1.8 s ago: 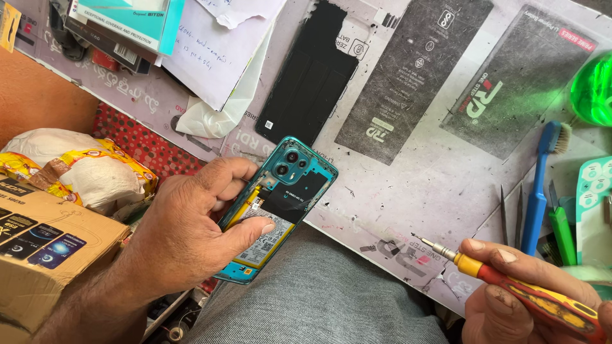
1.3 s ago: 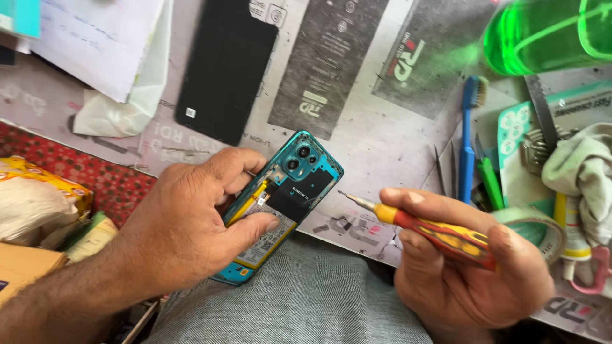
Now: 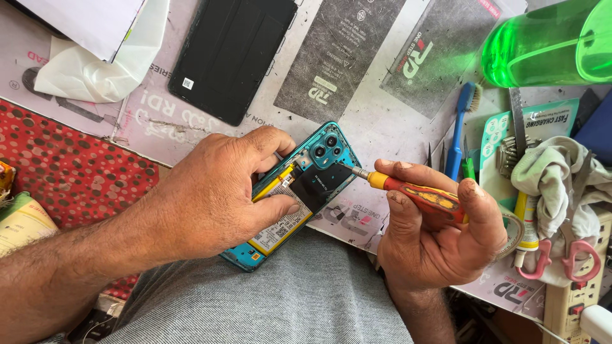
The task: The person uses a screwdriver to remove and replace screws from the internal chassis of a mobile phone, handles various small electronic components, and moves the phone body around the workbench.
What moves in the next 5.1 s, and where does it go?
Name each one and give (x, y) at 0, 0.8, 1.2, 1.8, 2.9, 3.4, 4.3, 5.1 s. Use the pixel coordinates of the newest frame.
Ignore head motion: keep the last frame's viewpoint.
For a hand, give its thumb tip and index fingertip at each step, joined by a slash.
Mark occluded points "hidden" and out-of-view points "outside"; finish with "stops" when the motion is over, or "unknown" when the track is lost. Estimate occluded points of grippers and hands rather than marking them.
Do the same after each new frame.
teal opened smartphone: (294, 196) (298, 195) (298, 194) (303, 191) (303, 185) stops
red and yellow screwdriver: (409, 191) (412, 184) (410, 182) (402, 181) (403, 170) (398, 175) (395, 175) (390, 172)
left hand: (293, 205)/(295, 160) (299, 204)/(296, 162) (300, 204)/(297, 160) (302, 201)/(295, 157) (305, 195)/(297, 150) stops
right hand: (401, 194)/(469, 190) (404, 187)/(470, 179) (403, 186)/(470, 177) (411, 198)/(455, 161) (409, 187)/(451, 163) (401, 193)/(444, 166) (411, 199)/(446, 170) (402, 195)/(431, 164)

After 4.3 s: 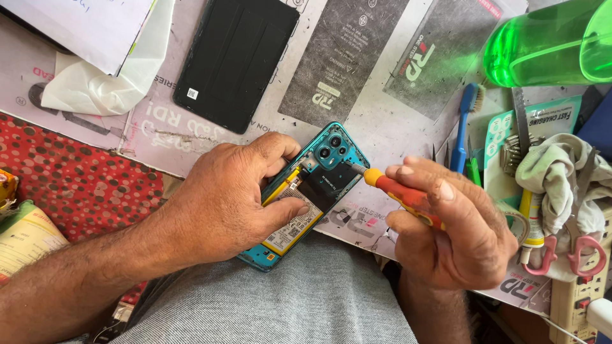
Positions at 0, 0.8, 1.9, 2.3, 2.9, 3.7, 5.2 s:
teal opened smartphone: (304, 196) (305, 194) (302, 193) (304, 194) (307, 194) (307, 184) (321, 174)
red and yellow screwdriver: (397, 189) (392, 188) (391, 183) (388, 179) (405, 153) (361, 106) (431, 169)
left hand: (300, 209)/(296, 162) (305, 208)/(294, 162) (301, 208)/(294, 162) (302, 205)/(292, 162) (303, 204)/(292, 155) (300, 198)/(273, 166) (303, 183)/(277, 166)
right hand: (414, 213)/(447, 185) (405, 209)/(434, 180) (393, 194)/(430, 174) (389, 185)/(421, 172) (404, 165)/(474, 145) (352, 114)/(406, 66) (433, 176)/(501, 153)

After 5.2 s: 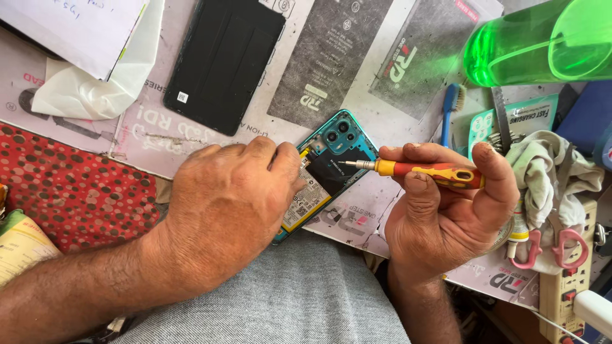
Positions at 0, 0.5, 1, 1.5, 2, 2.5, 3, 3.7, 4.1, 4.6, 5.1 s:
teal opened smartphone: (317, 178) (328, 172) (328, 172) (328, 172) (328, 172) (312, 181) stops
red and yellow screwdriver: (419, 172) (424, 181) (424, 182) (419, 177) (417, 177) (349, 170) (341, 168) (326, 158) (323, 155) (321, 144) (310, 140)
left hand: (300, 187)/(274, 172) (339, 186)/(325, 166) (337, 180)/(328, 172) (334, 182)/(328, 174) (287, 198)/(281, 164) (281, 219)/(274, 188) (279, 219)/(272, 189) stops
right hand: (421, 178)/(481, 156) (434, 192)/(498, 171) (429, 191)/(493, 170) (424, 181)/(484, 155) (421, 182)/(495, 161) (357, 178)/(385, 157) (351, 176)/(372, 157) (339, 169)/(363, 133) (334, 169)/(349, 136) (324, 159)/(341, 113) (328, 151)/(326, 98)

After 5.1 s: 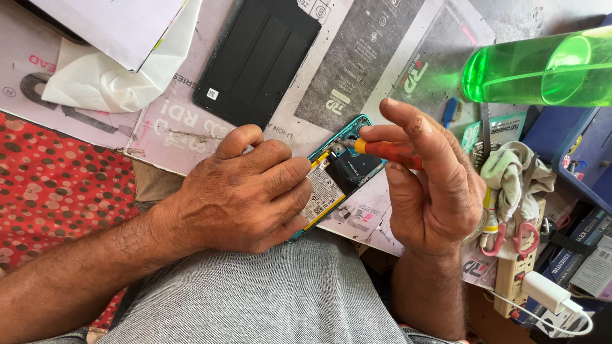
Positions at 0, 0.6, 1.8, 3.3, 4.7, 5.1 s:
red and yellow screwdriver: (384, 151) (374, 161) (374, 160) (351, 144) (342, 144) (339, 144)
left hand: (303, 213)/(304, 185) (305, 215)/(303, 185) (306, 215)/(306, 182) (307, 216)/(312, 179) (299, 237)/(310, 184) (299, 236)/(308, 184)
right hand: (392, 161)/(418, 119) (367, 175)/(394, 146) (369, 174)/(401, 139) (390, 155)/(410, 131) (379, 153)/(396, 137) (364, 156)/(392, 139)

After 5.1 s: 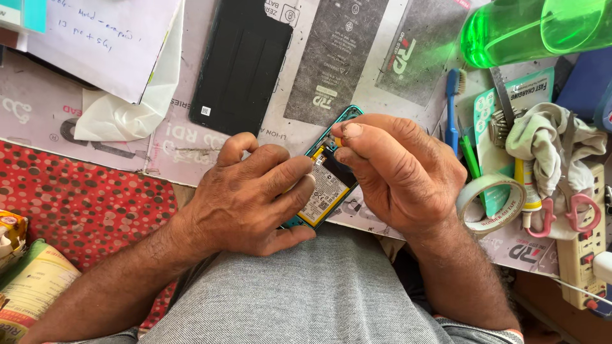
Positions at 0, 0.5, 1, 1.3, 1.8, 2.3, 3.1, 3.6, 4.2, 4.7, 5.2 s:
teal opened smartphone: (322, 175) (321, 175) (329, 179) (338, 195) (348, 203) (352, 208) (285, 235) (271, 211) (270, 207) (278, 205) (289, 203)
red and yellow screwdriver: (339, 141) (341, 141) (379, 164) (378, 160) (415, 170) (407, 154) (430, 150) stops
left hand: (309, 236)/(306, 183) (307, 233)/(305, 183) (313, 234)/(310, 178) (319, 229)/(321, 182) (333, 232)/(332, 182) (339, 232)/(323, 180) (285, 249)/(290, 219) (268, 228)/(268, 197) (259, 222)/(262, 190) (275, 218)/(278, 189) (274, 222)/(296, 185)
right hand: (335, 146)/(350, 123) (345, 141)/(354, 120) (380, 190)/(420, 179) (394, 188)/(420, 179) (420, 193)/(442, 197) (389, 209)/(415, 193) (331, 202)/(318, 156) (320, 182)/(300, 141) (329, 176)/(299, 142) (340, 168)/(308, 135) (348, 167)/(319, 132)

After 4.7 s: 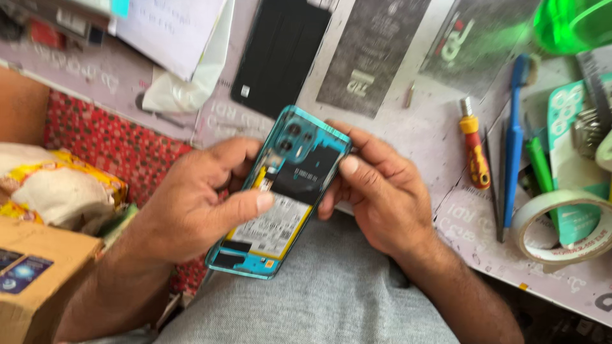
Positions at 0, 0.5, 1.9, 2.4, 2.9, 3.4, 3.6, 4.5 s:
teal opened smartphone: (281, 193) (288, 192) (302, 182) (302, 183) (301, 184) (302, 183) (302, 183) (308, 204)
left hand: (270, 203)/(281, 178) (259, 205)/(294, 174) (270, 193)/(309, 161) (268, 200)/(309, 169) (267, 195)/(306, 164) (266, 195)/(305, 163) (268, 194)/(306, 163) (281, 209)/(309, 182)
right hand: (351, 164)/(327, 130) (358, 162)/(336, 126) (377, 158)/(361, 131) (377, 159)/(362, 127) (376, 156)/(358, 127) (377, 158)/(360, 127) (378, 157)/(361, 127) (371, 169)/(375, 125)

